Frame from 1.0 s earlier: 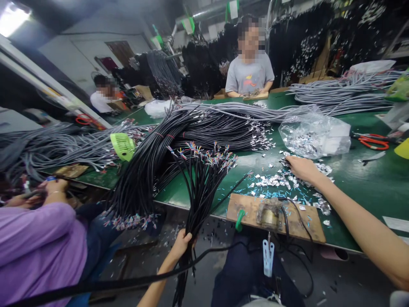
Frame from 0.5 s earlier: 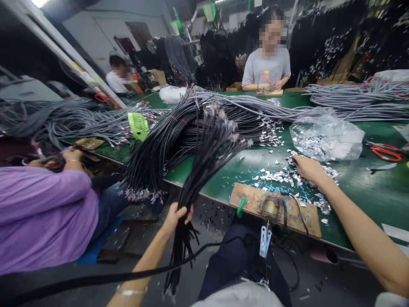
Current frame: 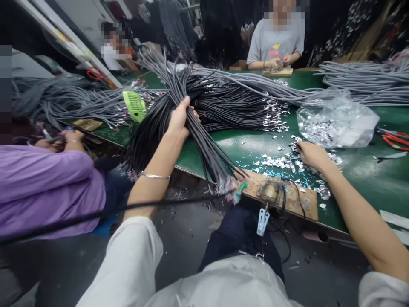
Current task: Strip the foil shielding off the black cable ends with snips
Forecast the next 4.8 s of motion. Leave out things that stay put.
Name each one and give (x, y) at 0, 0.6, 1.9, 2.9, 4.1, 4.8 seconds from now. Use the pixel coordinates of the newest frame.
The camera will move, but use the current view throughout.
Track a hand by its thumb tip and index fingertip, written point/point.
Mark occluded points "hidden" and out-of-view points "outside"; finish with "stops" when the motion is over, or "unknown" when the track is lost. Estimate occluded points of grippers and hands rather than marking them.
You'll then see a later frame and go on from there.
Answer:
black cable bundle with red band: (186, 111) (195, 125) hidden (168, 99) (165, 103) (163, 101)
black cable bundle with red band: hidden hidden hidden (203, 116) (200, 107) (206, 107)
small black snips: (297, 148) (295, 148) (297, 148) (295, 147) (292, 155) (292, 155)
left hand: (187, 99)/(191, 110) (203, 130)/(207, 132) unknown
right hand: (298, 149)/(297, 148) (298, 150)/(297, 149) (299, 151)/(297, 151) (300, 151)/(296, 150) (197, 108)/(201, 102) (204, 112)/(207, 105)

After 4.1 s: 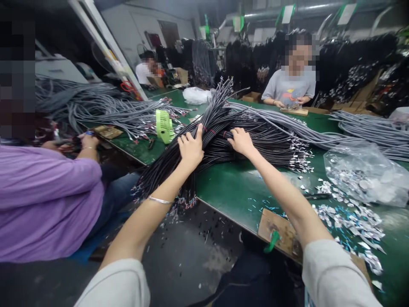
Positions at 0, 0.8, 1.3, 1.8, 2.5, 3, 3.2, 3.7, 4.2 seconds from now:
black cable bundle with red band: (229, 136) (236, 139) outside (231, 173) (231, 175) (215, 183) (216, 189) (220, 194) (220, 194)
small black snips: (318, 197) (318, 197) (318, 197) (318, 197) (323, 197) (328, 199) (346, 194) (359, 193) (359, 192)
pile of foil scraps: (350, 220) (350, 220) (350, 220) (350, 220) (350, 220) (350, 220) (350, 220) (350, 220) (384, 236)
left hand: (203, 150)/(200, 125) (207, 140)/(198, 115) (212, 145)/(200, 118) (207, 166)/(209, 162) (238, 186)/(251, 172) (222, 190)/(232, 176) (231, 206)/(244, 201) (259, 207)/(266, 187) (317, 227)/(321, 194)
right hand: (230, 140)/(232, 133) (235, 144)/(239, 137) (392, 114)/(393, 86) (239, 190)/(236, 173) (334, 205)/(326, 200) (343, 208)/(340, 207) (361, 206)/(358, 202) (369, 205)/(368, 201) (370, 205)/(368, 201)

